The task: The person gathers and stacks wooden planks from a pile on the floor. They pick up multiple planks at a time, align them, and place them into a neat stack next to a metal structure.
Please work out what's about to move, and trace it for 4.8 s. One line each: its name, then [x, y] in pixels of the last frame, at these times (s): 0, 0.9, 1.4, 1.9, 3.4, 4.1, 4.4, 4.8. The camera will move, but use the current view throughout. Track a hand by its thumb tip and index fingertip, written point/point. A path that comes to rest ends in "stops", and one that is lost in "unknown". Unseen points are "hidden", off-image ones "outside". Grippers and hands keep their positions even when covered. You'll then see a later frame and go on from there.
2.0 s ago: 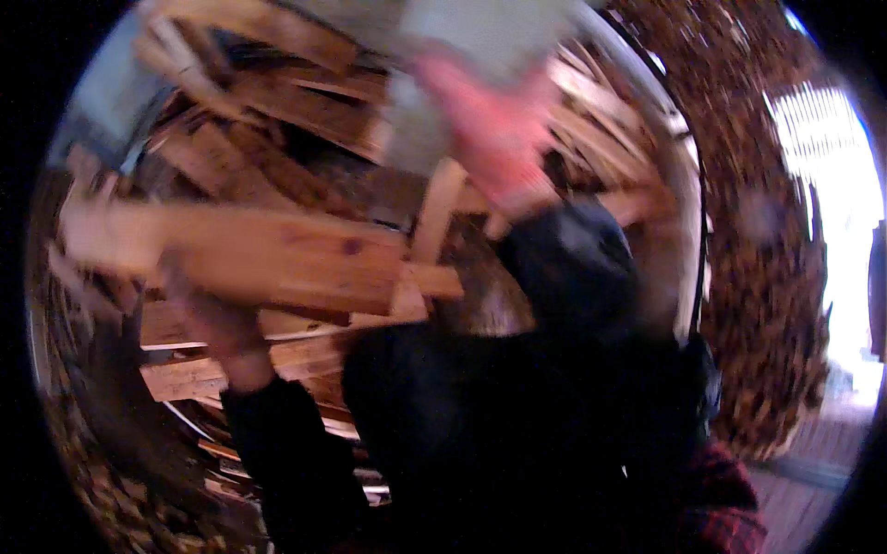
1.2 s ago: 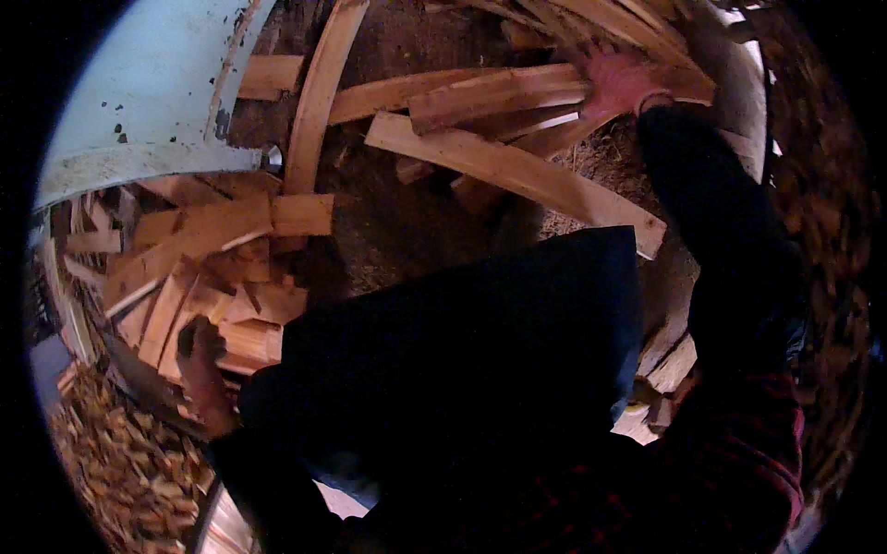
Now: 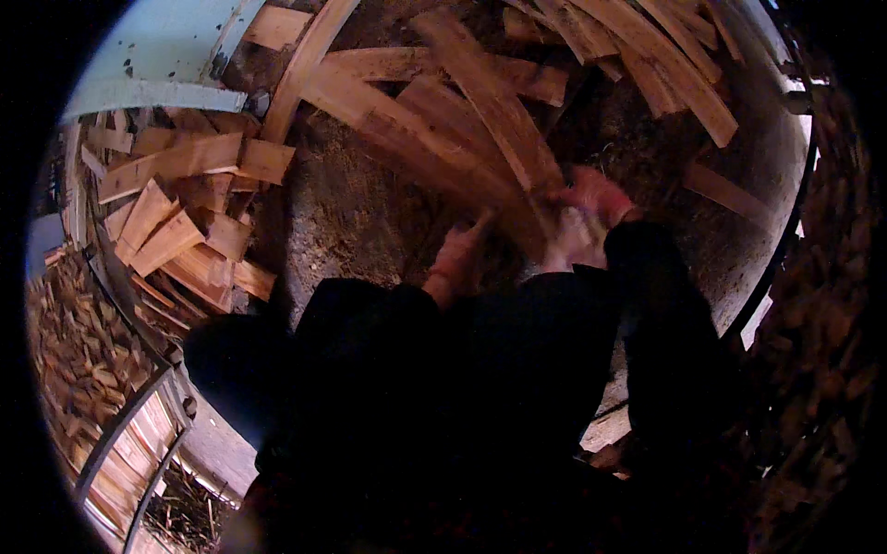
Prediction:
bundle of long wooden planks: [423, 150] [396, 198] [388, 179] [378, 177] [385, 190] [720, 119] [575, 43] [399, 165]
dark-edged wooden plank: [488, 104] [397, 175] hidden hidden hidden hidden hidden hidden
brown wooden plank: [416, 64] [409, 68] [423, 116] [397, 142] hidden hidden hidden hidden
long light wooden plank: [305, 60] [305, 60] [305, 60] [297, 77] [387, 131] [392, 109] [395, 101] [398, 87]
left hand: [499, 221]/[492, 213] [417, 226]/[433, 203] [403, 205]/[421, 203] [387, 244]/[399, 230] [372, 218]/[413, 207] [605, 213]/[612, 116] [568, 223]/[573, 157] [402, 163]/[439, 164]
right hand: [547, 192]/[554, 185] [447, 137]/[458, 92] [529, 167]/[534, 126] [332, 59]/[313, 44] [455, 175]/[458, 154] [690, 167]/[675, 84] [626, 147]/[609, 85] [462, 143]/[481, 104]

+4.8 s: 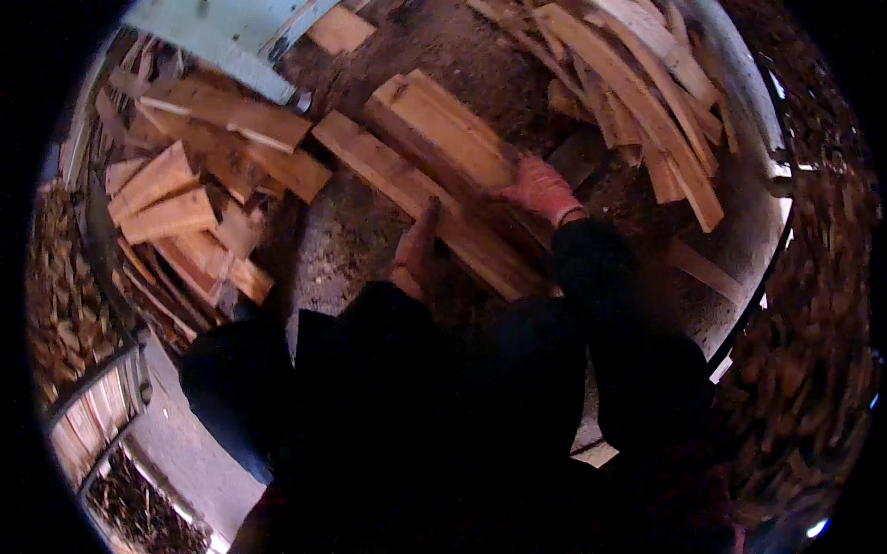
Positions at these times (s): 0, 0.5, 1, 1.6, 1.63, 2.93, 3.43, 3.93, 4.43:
bundle of long wooden planks: [437, 201] [442, 174] [425, 176] [441, 173] [435, 170] [471, 196] [471, 194] [460, 193] [461, 198]
long light wooden plank: [457, 132] [458, 136] [440, 134] [464, 162] [456, 159] hidden hidden hidden hidden
tan wooden plank: [642, 104] [642, 104] [642, 104] [642, 104] [642, 104] [612, 77] [522, 111] [479, 150] [479, 150]
narrow knotty wooden plank: hidden hidden hidden hidden hidden hidden [604, 91] [599, 59] [515, 144]
left hand: [442, 200]/[468, 207] [477, 210]/[466, 207] [464, 211]/[458, 210] [475, 210]/[473, 212] [471, 210]/[468, 213] [477, 189]/[459, 186] [479, 191]/[462, 199] stops
right hand: [493, 193]/[512, 161] [500, 189]/[516, 156] [501, 185]/[528, 170] [507, 266]/[539, 241] [505, 259]/[535, 236] [609, 143]/[640, 99] [588, 188]/[622, 145] [636, 129]/[643, 118] [628, 265]/[645, 223]

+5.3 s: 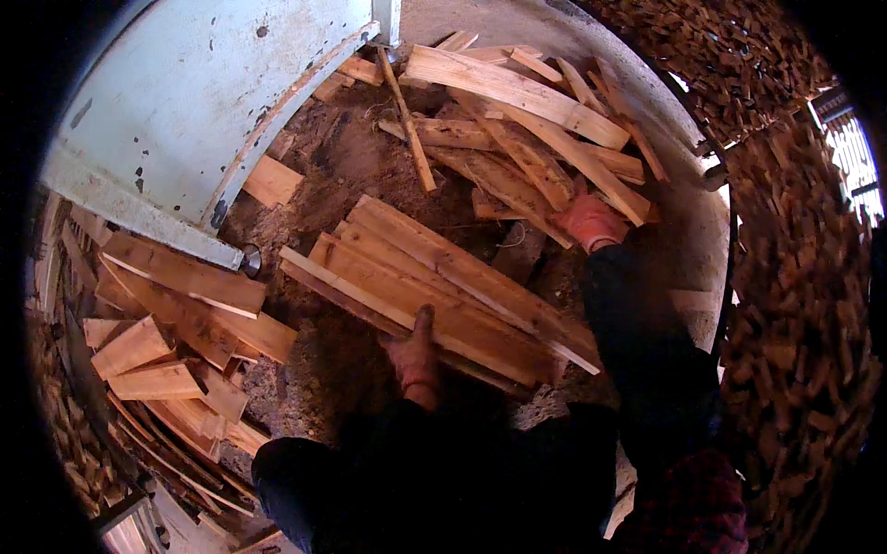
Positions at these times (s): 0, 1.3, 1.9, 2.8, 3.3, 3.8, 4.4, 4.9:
bundle of long wooden planks: [423, 312] [423, 319] [422, 319] [421, 323] [406, 320] [399, 342] [404, 346] [400, 352]
broad orange wooden plank: [579, 157] [557, 178] [465, 291] stops
thick pale wooden plank: [520, 89] [520, 89] [526, 160] [440, 245] [417, 210] [392, 237] [411, 252] [455, 268]
bark-edged wooden plank: [506, 187] [506, 187] [506, 187] [506, 187] [506, 187] [506, 187] [506, 187] [486, 180]
left hand: [426, 312]/[390, 324] [408, 310]/[380, 321] [412, 308]/[385, 318] [417, 310]/[389, 325] [413, 313]/[385, 333] [386, 367]/[392, 382] [393, 375]/[413, 369] [385, 378]/[407, 369]
right hand: [545, 222]/[577, 183] [600, 252]/[613, 222] [549, 190]/[563, 136] [485, 268]/[505, 250] [449, 236]/[461, 238] [445, 273]/[453, 252] [448, 288]/[463, 265] [537, 233]/[544, 205]

